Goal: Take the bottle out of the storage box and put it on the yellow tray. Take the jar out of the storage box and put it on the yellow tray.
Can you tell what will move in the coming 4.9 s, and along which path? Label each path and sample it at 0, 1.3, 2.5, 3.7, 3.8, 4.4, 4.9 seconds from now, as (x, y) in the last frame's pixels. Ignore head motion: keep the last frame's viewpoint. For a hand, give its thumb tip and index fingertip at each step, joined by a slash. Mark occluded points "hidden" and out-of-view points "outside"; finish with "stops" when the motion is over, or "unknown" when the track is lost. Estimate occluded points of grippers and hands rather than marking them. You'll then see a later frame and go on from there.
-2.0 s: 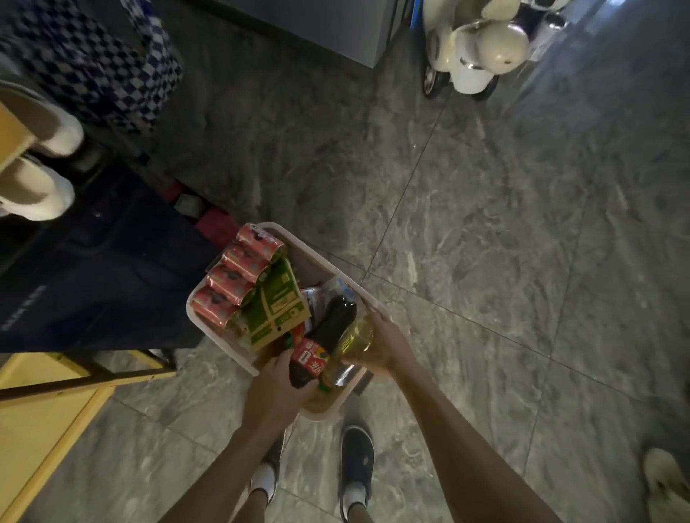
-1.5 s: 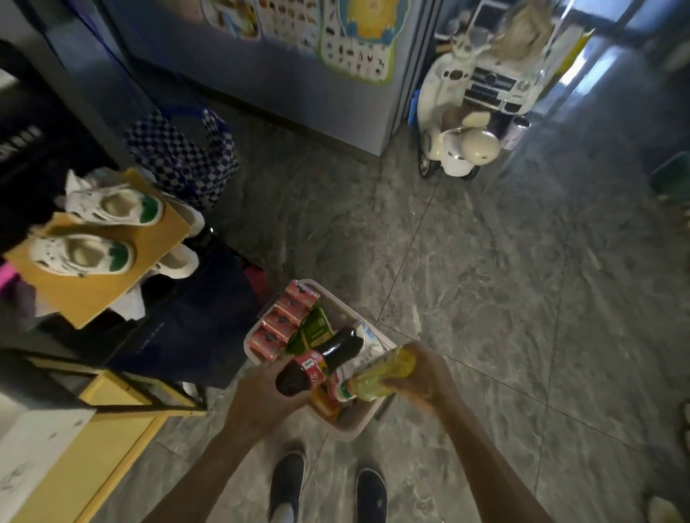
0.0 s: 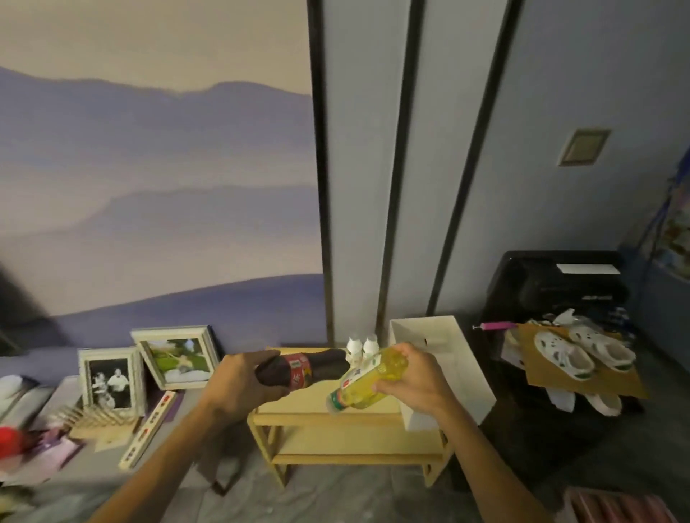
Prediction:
dark cola bottle with red label: (304, 369) (285, 349) (299, 345) (295, 339) stops
yellow drink bottle with white cap: (369, 380) (335, 339) (323, 351) (316, 342) stops
left hand: (289, 390)/(283, 355) (284, 346)/(285, 337) (299, 338)/(301, 327) (375, 299)/(367, 275) (400, 317)/(396, 284) outside/(608, 503) outside
right hand: (371, 390)/(386, 356) (344, 345)/(358, 342) (317, 367)/(322, 351) (441, 335)/(509, 337) (473, 372)/(553, 392) outside outside

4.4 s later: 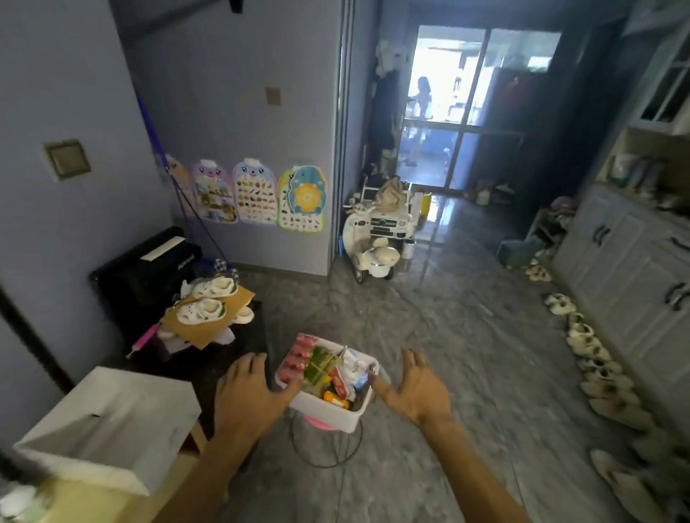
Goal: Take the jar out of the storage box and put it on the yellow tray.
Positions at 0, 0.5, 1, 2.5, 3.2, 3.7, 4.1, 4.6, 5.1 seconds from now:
four-pack of red cans: (296, 359) (296, 359) (296, 359) (283, 325) (174, 460) outside outside outside outside
left hand: (301, 377)/(262, 355) (333, 350)/(301, 346) (312, 332)/(293, 344) (283, 348)/(265, 357) (168, 522)/outside outside outside outside outside
right hand: (369, 372)/(404, 349) (366, 343)/(385, 323) (328, 323)/(331, 311) (293, 315)/(288, 301) (196, 432)/(170, 398) (40, 522)/(37, 475) outside/(24, 504) outside outside

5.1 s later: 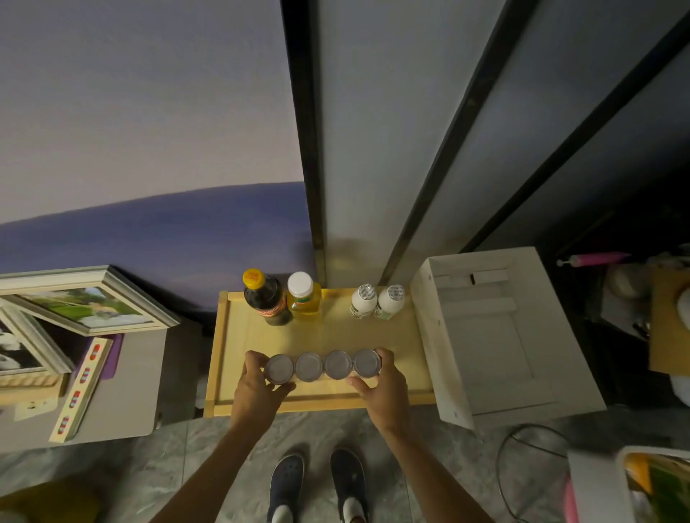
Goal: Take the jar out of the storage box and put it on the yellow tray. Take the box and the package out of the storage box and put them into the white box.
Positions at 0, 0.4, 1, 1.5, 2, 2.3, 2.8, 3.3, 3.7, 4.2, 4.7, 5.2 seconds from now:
flat green and yellow box: (668, 485) (668, 485) (668, 485) (668, 485) (668, 485) (668, 485) (668, 485) (666, 498) outside outside outside (552, 396)
long red snack package: outside outside outside outside outside outside outside outside outside outside outside (570, 327)
left hand: (292, 389)/(268, 363) (319, 372)/(288, 331) (575, 464)/(509, 327) outside outside outside outside outside/(682, 507) outside outside outside outside
right hand: (348, 381)/(373, 358) (346, 369)/(392, 322) outside unknown

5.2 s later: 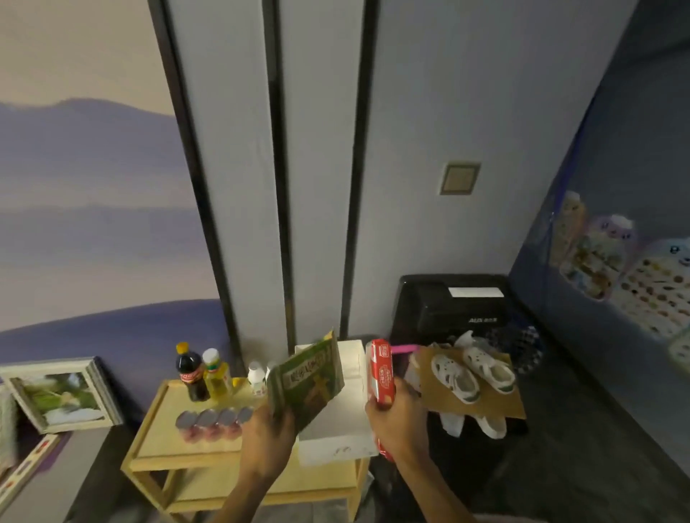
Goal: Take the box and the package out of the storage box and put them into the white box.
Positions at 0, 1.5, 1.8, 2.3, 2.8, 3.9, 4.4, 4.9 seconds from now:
flat green and yellow box: (307, 382) (320, 395) (325, 385) (335, 400) stops
long red snack package: (382, 386) (343, 401) (350, 377) (358, 386) stops
left hand: (286, 411)/(286, 421) (336, 403)/(316, 384) (332, 373)/(318, 354) (407, 389)/(389, 354) outside/(524, 517) outside outside outside/(577, 507)
right hand: (363, 401)/(383, 382) (330, 378)/(339, 375) (343, 347)/(355, 348) (465, 440)/(523, 454) outside outside outside outside

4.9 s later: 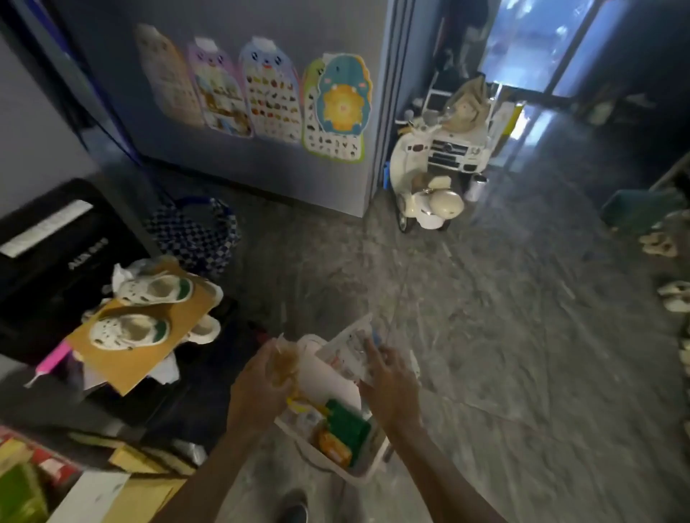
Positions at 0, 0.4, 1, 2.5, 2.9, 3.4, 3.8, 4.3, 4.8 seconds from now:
white and blue snack bag: (353, 348) (233, 355) outside outside stops
bun in clear and yellow wrapper: (282, 366) (118, 437) outside outside stops
shiny green snack package: (348, 425) (348, 425) (348, 425) (348, 425) (348, 425) (348, 425) (348, 425) (348, 425) (336, 413)
left hand: (297, 376)/(277, 339) (146, 433)/(101, 397) outside outside outside outside/(40, 483) outside/(219, 494) (319, 438)/(284, 399) (327, 425)/(320, 400)
right hand: (362, 382)/(370, 339) (248, 387)/(249, 324) outside outside outside outside/(330, 457) outside/(428, 516) (337, 438)/(378, 413) (334, 424)/(348, 410)

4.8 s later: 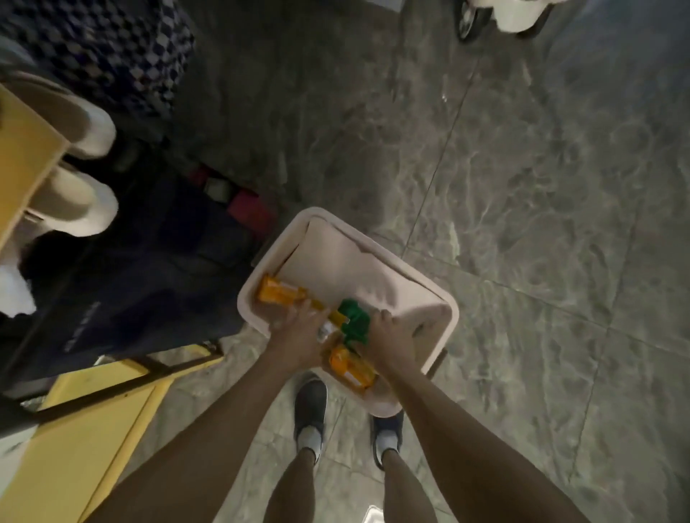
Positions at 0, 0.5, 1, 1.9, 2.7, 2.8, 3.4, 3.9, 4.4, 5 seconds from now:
bun in clear and yellow wrapper: (325, 326) (325, 316) (321, 317) (265, 205) hidden outside outside outside outside hidden
shiny green snack package: (355, 321) (358, 341) (355, 336) (410, 217) outside outside outside outside outside hidden
left hand: (341, 345)/(331, 305) (329, 342)/(328, 310) (323, 343)/(320, 308) (299, 243)/(253, 180) unknown
right hand: (352, 337)/(372, 317) (364, 338)/(368, 326) (369, 344)/(368, 332) (415, 242)/(439, 222) outside outside outside outside (138, 362)/(251, 247) (349, 354)/(369, 331)

